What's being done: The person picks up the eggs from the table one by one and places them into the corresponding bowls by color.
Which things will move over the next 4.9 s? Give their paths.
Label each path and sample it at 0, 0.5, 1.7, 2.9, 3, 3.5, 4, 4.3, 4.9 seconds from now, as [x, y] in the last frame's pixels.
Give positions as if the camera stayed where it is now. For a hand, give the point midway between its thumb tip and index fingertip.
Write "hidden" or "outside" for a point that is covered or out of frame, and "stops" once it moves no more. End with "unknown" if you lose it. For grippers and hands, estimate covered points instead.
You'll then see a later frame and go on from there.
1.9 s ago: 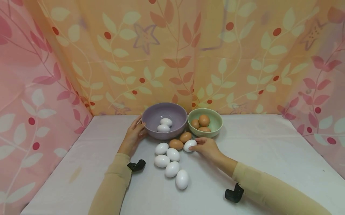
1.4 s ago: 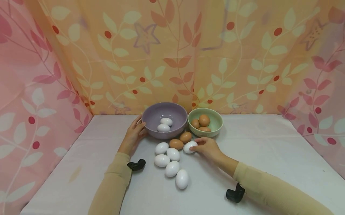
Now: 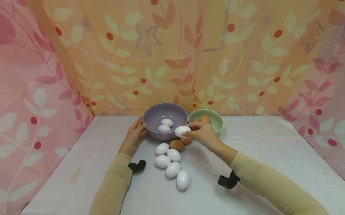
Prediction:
white egg: [182, 131] [172, 124] [164, 121] [165, 125] stops
right hand: [183, 131] [173, 123] [163, 121] [165, 126] [165, 126] [167, 121] [178, 137] [181, 147] [184, 165]

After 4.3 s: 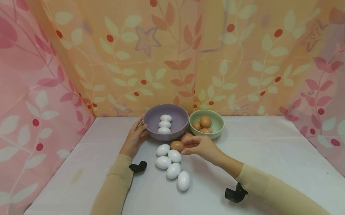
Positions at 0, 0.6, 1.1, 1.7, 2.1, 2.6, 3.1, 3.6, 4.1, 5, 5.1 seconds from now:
white egg: [184, 181] [184, 181] [184, 181] [183, 181] [184, 182] [184, 182] [184, 166] [181, 142] [174, 127] [172, 124] [172, 125]
right hand: [182, 148] [185, 166] [184, 174] [182, 178] [182, 180] [182, 181] [183, 165] [180, 139] [173, 125] [171, 123] [170, 123]

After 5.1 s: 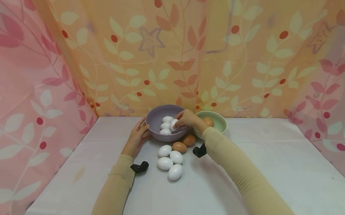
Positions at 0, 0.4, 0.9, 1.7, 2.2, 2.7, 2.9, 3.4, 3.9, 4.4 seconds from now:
white egg: [175, 125] [171, 128] [169, 130] [175, 127] stops
right hand: [173, 124] [170, 127] [169, 129] [172, 129] [174, 145] [174, 157] [174, 160] [175, 164] [174, 167] [175, 170]

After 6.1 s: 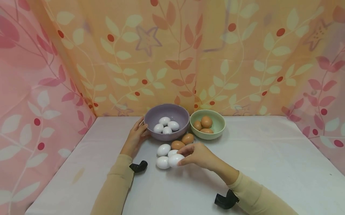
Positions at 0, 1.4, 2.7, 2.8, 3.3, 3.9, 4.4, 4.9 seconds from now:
white egg: [176, 161] [171, 123] [166, 123] stops
right hand: [177, 160] [170, 122] [165, 122] [165, 122] [166, 124] [166, 122] [170, 127] [176, 139]

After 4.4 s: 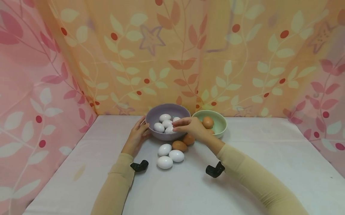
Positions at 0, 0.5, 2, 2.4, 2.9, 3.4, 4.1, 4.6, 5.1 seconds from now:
white egg: [176, 156] [176, 156] [176, 156] [175, 157] [175, 158] [175, 148] [170, 130] [164, 124] [160, 127]
right hand: [172, 127] [178, 139] [177, 155] [176, 157] [174, 157] [174, 148] [170, 129] [164, 123] [160, 127]

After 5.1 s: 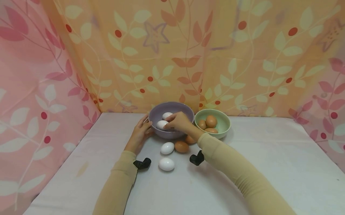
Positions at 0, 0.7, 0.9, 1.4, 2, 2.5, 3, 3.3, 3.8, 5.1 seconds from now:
white egg: [167, 164] [167, 164] [167, 164] [167, 164] [167, 164] [167, 164] [167, 164] [167, 164] [166, 164] [165, 133]
right hand: [163, 125] [163, 128] [164, 128] [164, 128] [165, 137] [168, 148] [168, 157] [168, 159] [167, 162] [165, 132]

